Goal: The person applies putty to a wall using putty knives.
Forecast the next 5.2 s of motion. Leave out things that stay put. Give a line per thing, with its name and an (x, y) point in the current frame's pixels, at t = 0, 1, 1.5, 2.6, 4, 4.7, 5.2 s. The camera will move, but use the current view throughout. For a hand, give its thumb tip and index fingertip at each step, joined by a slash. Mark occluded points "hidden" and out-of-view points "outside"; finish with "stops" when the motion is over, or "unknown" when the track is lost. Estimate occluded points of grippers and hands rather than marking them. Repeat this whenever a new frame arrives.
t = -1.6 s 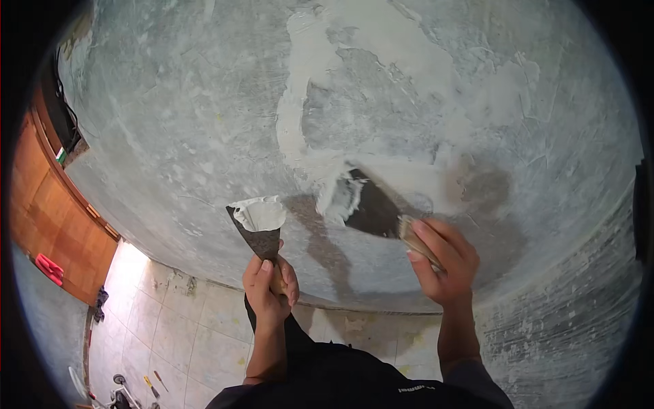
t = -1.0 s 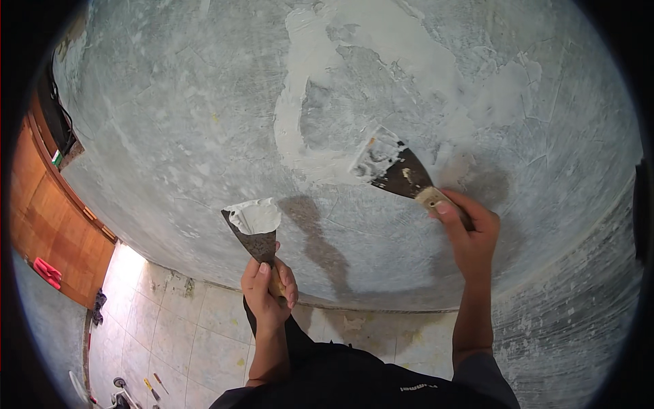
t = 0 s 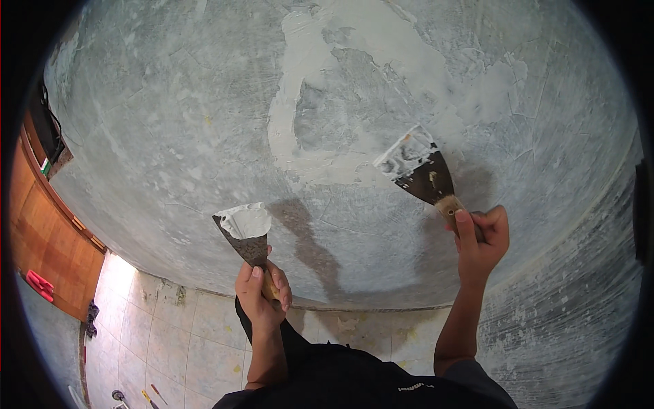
narrow putty knife with yellowish wooden handle: (251, 247) (272, 248) (282, 248) (255, 238) (227, 158) stops
wide putty knife with brown wooden handle: (430, 184) (429, 213) (436, 237) (428, 244) outside outside outside
right hand: (462, 207)/(477, 221) (451, 237)/(462, 246) (441, 259)/(458, 258) (420, 275)/(431, 261) outside outside outside

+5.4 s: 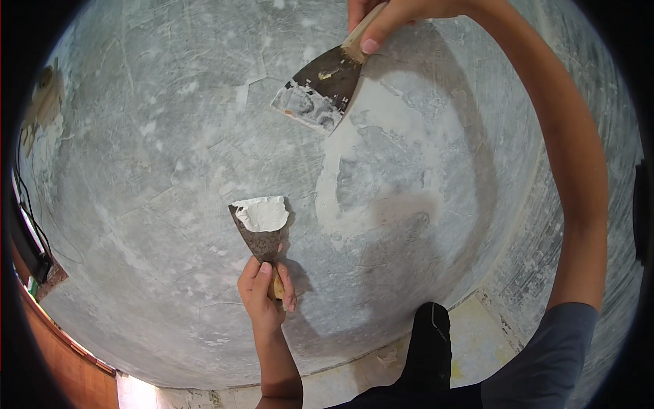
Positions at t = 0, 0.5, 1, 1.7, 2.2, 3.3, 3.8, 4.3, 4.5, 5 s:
narrow putty knife with yellowish wooden handle: (264, 241) (266, 242) (264, 243) (261, 243) (268, 240) (265, 254) (311, 229) (256, 278) (267, 258) (246, 265)
wide putty knife with brown wooden handle: (333, 76) (363, 27) (343, 45) (333, 33) (522, 30) (471, 306) (438, 190) (414, 265) (389, 240) (399, 169)
right hand: (371, 45)/(368, 35) (408, 10)/(427, 2) (387, 23)/(409, 11) (370, 11)/(394, 2) (554, 64)/(549, 62) (480, 325)/(475, 327) (497, 209)/(486, 218) (508, 300)/(487, 306) (485, 282)/(467, 288) (450, 182)/(447, 180)

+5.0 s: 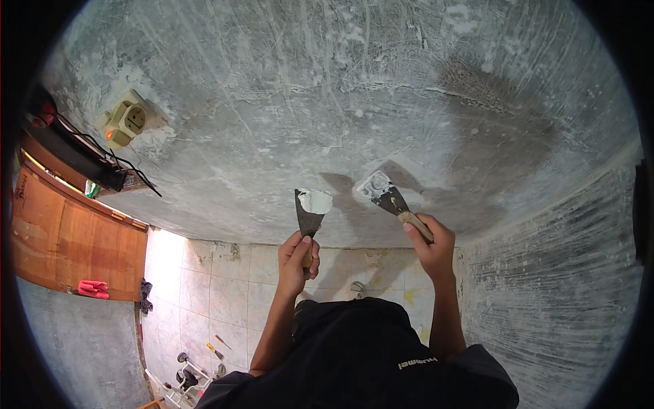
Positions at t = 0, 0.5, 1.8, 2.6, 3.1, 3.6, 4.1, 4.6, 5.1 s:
narrow putty knife with yellowish wooden handle: (310, 222) (308, 215) (316, 217) (328, 209) (339, 211) (335, 212) (346, 216) (346, 212) (342, 212)
wide putty knife with brown wooden handle: (393, 202) (392, 165) (394, 167) (378, 216) (382, 225) (394, 227) (400, 224) (399, 223) (410, 219)
left hand: (307, 237)/(318, 235) (305, 231)/(314, 232) (311, 231)/(319, 236) (322, 225)/(333, 223) (322, 221)/(342, 218) (320, 221)/(340, 212) (334, 228)/(339, 210) (338, 225)/(334, 204) (331, 225)/(331, 204)
right hand: (409, 226)/(414, 219) (420, 183)/(424, 167) (415, 186)/(420, 175) (397, 236)/(402, 228) (399, 242)/(404, 233) (424, 254)/(425, 246) (422, 252)/(423, 247) (420, 253)/(422, 249) (425, 248)/(433, 240)

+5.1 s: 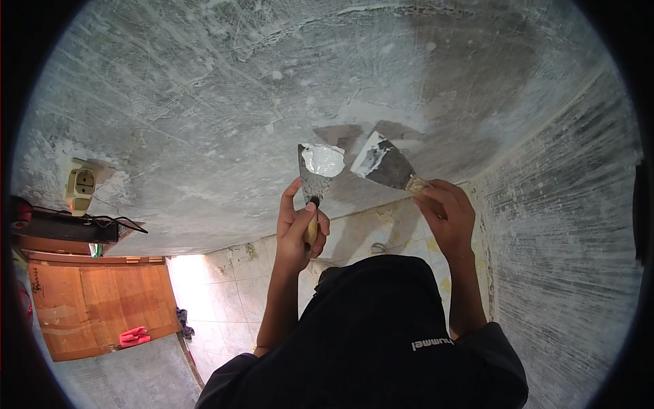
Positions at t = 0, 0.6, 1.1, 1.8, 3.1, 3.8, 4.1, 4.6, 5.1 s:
narrow putty knife with yellowish wooden handle: (317, 186) (333, 201) (332, 197) (342, 201) (342, 201) (345, 202) (345, 201) (353, 199) (356, 197)
wide putty knife with brown wooden handle: (395, 171) (404, 162) (400, 172) (404, 172) (407, 174) (410, 174) (407, 179) (408, 187) (399, 201)
left hand: (308, 204)/(303, 180) (322, 214)/(330, 194) (323, 212)/(330, 191) (332, 215)/(334, 189) (330, 219)/(327, 186) (333, 219)/(331, 187) (332, 217)/(332, 186) (341, 214)/(339, 184) (345, 212)/(343, 183)
right hand: (423, 200)/(428, 188) (415, 202)/(423, 175) (415, 212)/(417, 191) (421, 206)/(423, 184) (428, 209)/(429, 186) (431, 207)/(432, 183) (428, 211)/(429, 188) (428, 219)/(428, 196) (420, 228)/(421, 205)

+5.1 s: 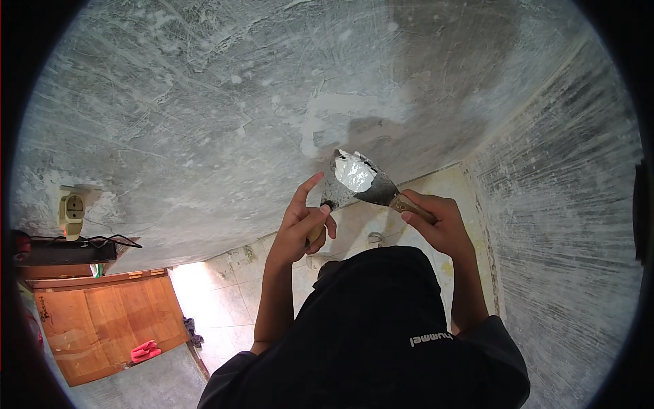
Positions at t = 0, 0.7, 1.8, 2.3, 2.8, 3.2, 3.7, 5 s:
narrow putty knife with yellowish wooden handle: (336, 190) (314, 189) (316, 183) (303, 185) (279, 196) (264, 214) (271, 217) (266, 212)
wide putty knife with brown wooden handle: (381, 190) (382, 182) (369, 188) (375, 189) (353, 175) (326, 122) (318, 97) (322, 107)
left hand: (325, 207)/(323, 177) (308, 206)/(300, 171) (311, 203)/(285, 175) (301, 202)/(289, 179) (277, 214)/(290, 209) (265, 231)/(278, 225) (271, 233)/(284, 227) (266, 229)/(279, 223)
right hand: (406, 216)/(404, 192) (399, 217)/(398, 201) (396, 218)/(390, 200) (401, 217)/(395, 203) (379, 196)/(380, 177) (366, 122)/(356, 107) (360, 92)/(345, 82) (360, 103)/(347, 94)

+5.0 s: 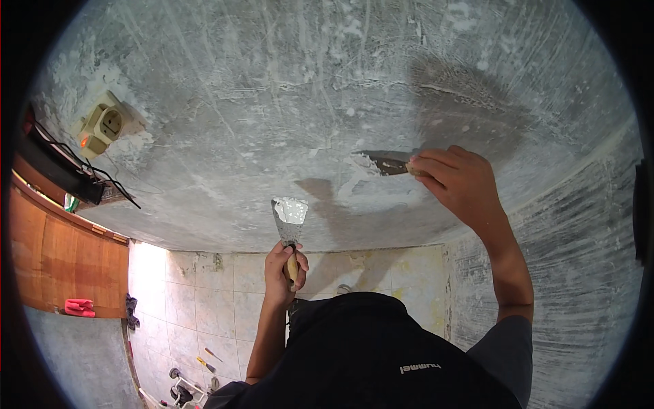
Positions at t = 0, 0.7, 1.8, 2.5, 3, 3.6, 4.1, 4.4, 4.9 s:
narrow putty knife with yellowish wooden handle: (289, 231) (284, 226) (285, 224) (281, 223) (281, 220) (272, 222) (274, 223) (274, 229) (279, 230)
wide putty knife with brown wooden handle: (393, 166) (395, 158) (384, 159) (390, 186) (381, 199) (355, 183) (395, 191) (385, 175) (380, 152)
left hand: (285, 247)/(298, 245) (281, 242)/(293, 241) (282, 239)/(294, 238) (277, 240)/(289, 239) (277, 236)/(289, 236) (270, 239)/(282, 237) (271, 237)/(284, 236) (271, 244)/(285, 240) (278, 245)/(290, 242)
right hand: (422, 175)/(418, 164) (424, 168)/(423, 158) (415, 168)/(408, 158) (420, 201)/(420, 189) (407, 210)/(411, 200) (366, 203)/(375, 194) (427, 202)/(437, 180) (416, 175)/(432, 151) (414, 148)/(428, 127)

